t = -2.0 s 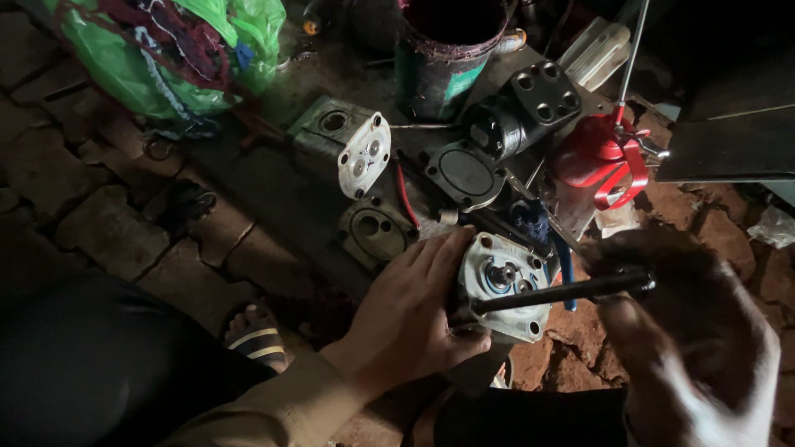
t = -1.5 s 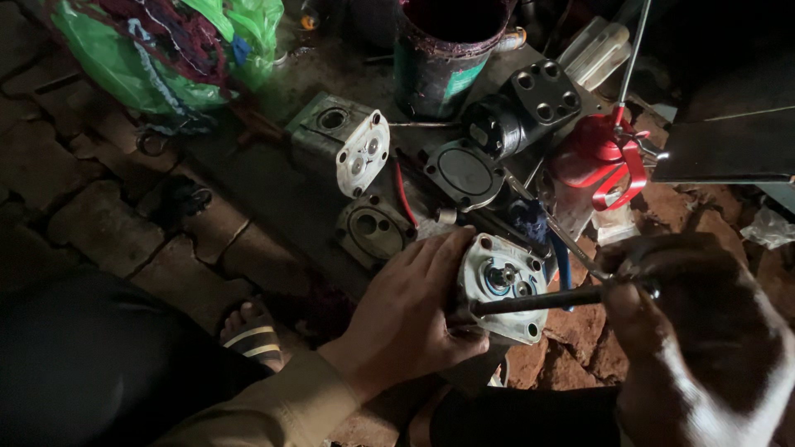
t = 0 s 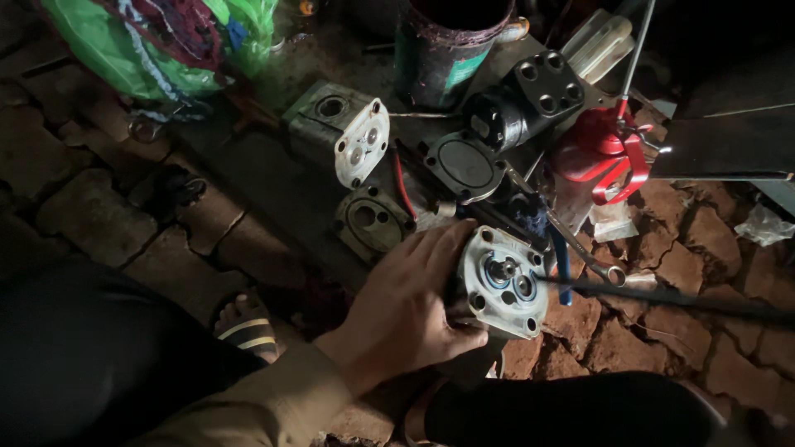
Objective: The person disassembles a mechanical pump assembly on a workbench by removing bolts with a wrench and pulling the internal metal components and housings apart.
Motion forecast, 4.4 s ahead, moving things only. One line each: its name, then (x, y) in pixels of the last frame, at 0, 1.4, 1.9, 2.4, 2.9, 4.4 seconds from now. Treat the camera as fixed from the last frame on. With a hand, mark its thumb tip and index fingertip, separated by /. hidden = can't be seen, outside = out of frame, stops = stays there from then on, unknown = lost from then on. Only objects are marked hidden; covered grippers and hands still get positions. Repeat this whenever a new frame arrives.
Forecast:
metal gear pump assembly with blue seals: (499, 284) (494, 280) (488, 291) (471, 267) (398, 249) (461, 249)
left hand: (487, 340)/(465, 224) (484, 340)/(464, 221) (474, 348)/(473, 226) (458, 309)/(455, 206) (368, 250)/(365, 165) (464, 279)/(421, 170)
right hand: (681, 240)/(671, 232) (501, 296)/(516, 212) (470, 342)/(508, 227) (488, 220)/(507, 194) (502, 220)/(499, 193) (516, 324)/(524, 285)

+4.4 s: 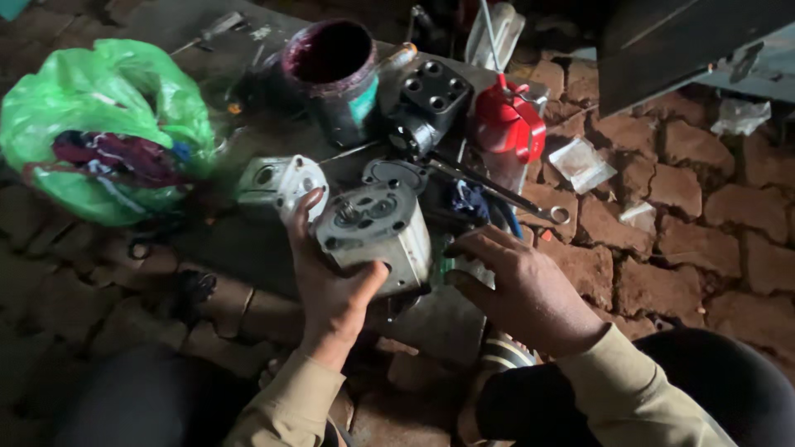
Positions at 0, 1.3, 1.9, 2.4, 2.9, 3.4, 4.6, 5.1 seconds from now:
metal gear pump assembly with blue seals: (375, 238) (417, 256) (421, 259) (418, 256) (415, 257) (415, 257) (418, 254) (426, 231)
left hand: (383, 261)/(319, 191) (416, 300)/(377, 197) (416, 298)/(384, 222) (415, 294)/(382, 226) (413, 294)/(381, 226) (413, 294)/(377, 223) (404, 294)/(352, 203) (378, 216)/(393, 184)
right hand: (454, 281)/(450, 246) (424, 324)/(450, 211) (426, 318)/(454, 239) (427, 317)/(450, 238) (423, 320)/(448, 239) (423, 320)/(452, 236) (419, 322)/(465, 205) (412, 288)/(467, 189)

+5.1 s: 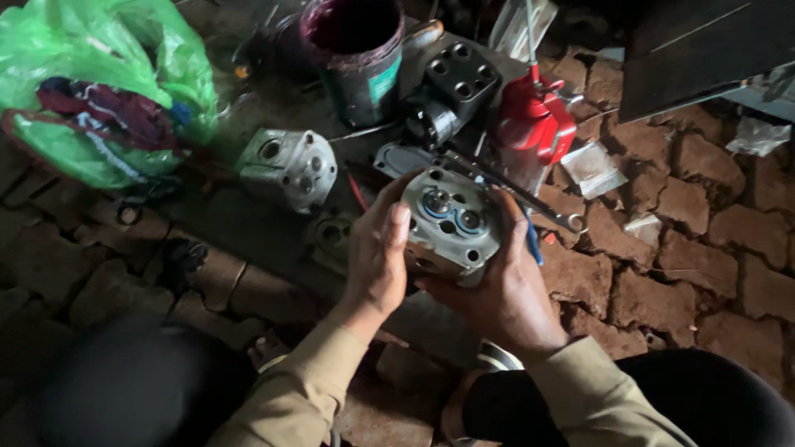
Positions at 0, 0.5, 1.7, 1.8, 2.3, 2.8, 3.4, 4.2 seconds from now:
metal gear pump assembly with blue seals: (450, 227) (446, 227) (440, 226) (440, 227) (446, 264) (396, 346) (373, 364) (323, 379)
left hand: (403, 207)/(419, 171) (414, 205)/(425, 176) (407, 206)/(412, 184) (406, 206)/(411, 185) (395, 269)/(404, 208) (392, 386)/(366, 305) (302, 377)/(313, 375) (262, 390)/(281, 384)
right hand: (426, 285)/(499, 187) (421, 284)/(498, 184) (415, 284)/(492, 184) (415, 284)/(492, 185) (408, 347)/(491, 224) (395, 393)/(436, 298) (387, 357)/(431, 308) (368, 376)/(416, 312)

